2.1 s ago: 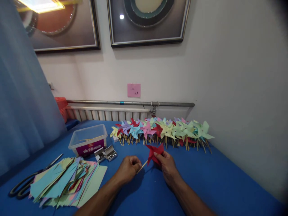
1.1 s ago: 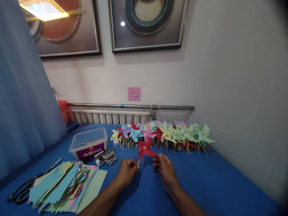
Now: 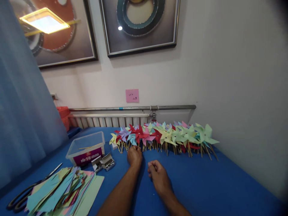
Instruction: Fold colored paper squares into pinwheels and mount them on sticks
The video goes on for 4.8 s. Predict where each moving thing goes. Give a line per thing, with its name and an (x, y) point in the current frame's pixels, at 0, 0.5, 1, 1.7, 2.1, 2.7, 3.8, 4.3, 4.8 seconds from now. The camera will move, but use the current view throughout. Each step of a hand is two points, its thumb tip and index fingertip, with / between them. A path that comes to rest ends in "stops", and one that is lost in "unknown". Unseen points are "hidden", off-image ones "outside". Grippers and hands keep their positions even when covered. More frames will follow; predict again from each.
light blue pinwheel paper: (61, 190) (61, 190) (61, 190) (61, 190) (53, 184) (41, 189) (138, 167) (141, 167) (141, 168)
left hand: (138, 148)/(139, 148) (139, 149)/(140, 150) (147, 190)/(150, 187) (46, 191)/(53, 187) (50, 191)/(52, 190) (35, 187)/(40, 186) (133, 158)/(131, 162) (136, 160)/(132, 163) (135, 161)/(133, 164)
right hand: (148, 161)/(149, 167) (148, 161)/(148, 167) (145, 164)/(149, 175) (143, 165)/(149, 176) (143, 165)/(150, 176) (143, 165)/(149, 175) (143, 160)/(138, 161) (142, 162)/(142, 160) (141, 164)/(139, 162)

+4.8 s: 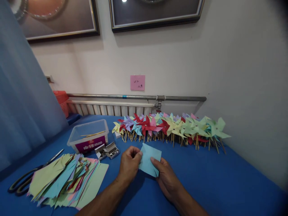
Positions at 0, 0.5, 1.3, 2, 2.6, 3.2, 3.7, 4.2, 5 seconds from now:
left hand: (143, 152)/(140, 155) (145, 155)/(142, 156) (142, 158)/(149, 160) (148, 159)/(144, 161) (148, 159)/(142, 161) (148, 160)/(143, 161) stops
right hand: (151, 156)/(147, 154) (150, 157)/(148, 156) (151, 156)/(149, 159) (149, 158)/(147, 157) (150, 156)/(146, 160) (148, 159)/(146, 158) (155, 151)/(149, 156) (148, 158)/(150, 156) (151, 153)/(149, 156)

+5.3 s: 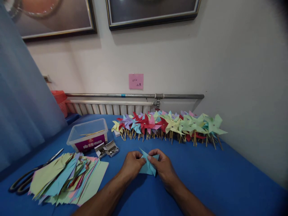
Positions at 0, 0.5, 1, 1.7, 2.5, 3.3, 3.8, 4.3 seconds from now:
light blue pinwheel paper: (148, 162) (148, 162) (148, 162) (147, 160) (141, 154) (144, 158) stops
left hand: (147, 159)/(142, 160) (146, 157)/(142, 160) (149, 156)/(143, 160) (149, 156)/(144, 159) (140, 150)/(136, 151) (147, 154)/(140, 156) (147, 155)/(141, 157) (148, 154)/(142, 157)
right hand: (147, 155)/(149, 155) (147, 154)/(149, 155) (149, 153)/(150, 155) (148, 154)/(149, 151) (148, 155)/(147, 145) (147, 154)/(149, 155) (148, 154)/(150, 151) (148, 155)/(150, 150)

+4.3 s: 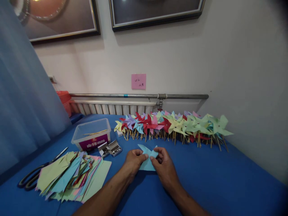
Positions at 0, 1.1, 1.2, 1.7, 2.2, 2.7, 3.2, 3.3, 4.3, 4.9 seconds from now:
left hand: (151, 154)/(145, 157) (151, 156)/(146, 158) (152, 156)/(146, 158) (150, 155)/(146, 158) (152, 157)/(146, 159) (151, 154)/(146, 158) (151, 157)/(146, 158) (151, 157)/(146, 158) (152, 162)/(148, 156) (147, 158)/(144, 151)
right hand: (151, 156)/(153, 150) (150, 155)/(153, 146) (150, 155)/(153, 146) (151, 156)/(152, 148) (150, 157)/(152, 150) (151, 157)/(152, 150) (149, 157)/(150, 150) (148, 156)/(149, 150) (149, 159)/(149, 151) (152, 155)/(153, 144)

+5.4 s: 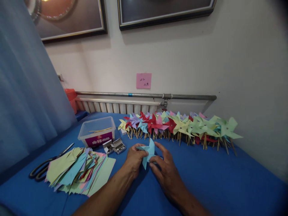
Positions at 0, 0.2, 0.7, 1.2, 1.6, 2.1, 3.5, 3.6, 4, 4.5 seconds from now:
light blue pinwheel paper: (149, 152) (151, 153) (152, 154) (153, 154) (155, 158) (156, 159) (157, 156) stops
right hand: (151, 163)/(149, 163) (153, 157)/(153, 160) (153, 158)/(155, 164) (153, 156)/(156, 158) (153, 155)/(151, 154) (154, 155)/(152, 153) (157, 153)/(157, 155) stops

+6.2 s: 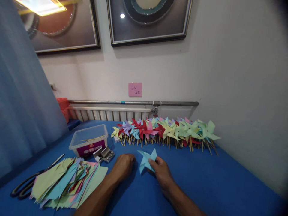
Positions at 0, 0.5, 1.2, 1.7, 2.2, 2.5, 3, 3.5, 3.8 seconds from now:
left hand: (131, 162)/(135, 164) (142, 160)/(143, 160) (147, 161)/(146, 162) (146, 160)/(144, 162) (148, 159)/(143, 158) (148, 159)/(143, 163) stops
right hand: (148, 157)/(147, 160) (149, 156)/(149, 157) (145, 156)/(143, 153) (145, 157)/(143, 155) (145, 157)/(143, 155) stops

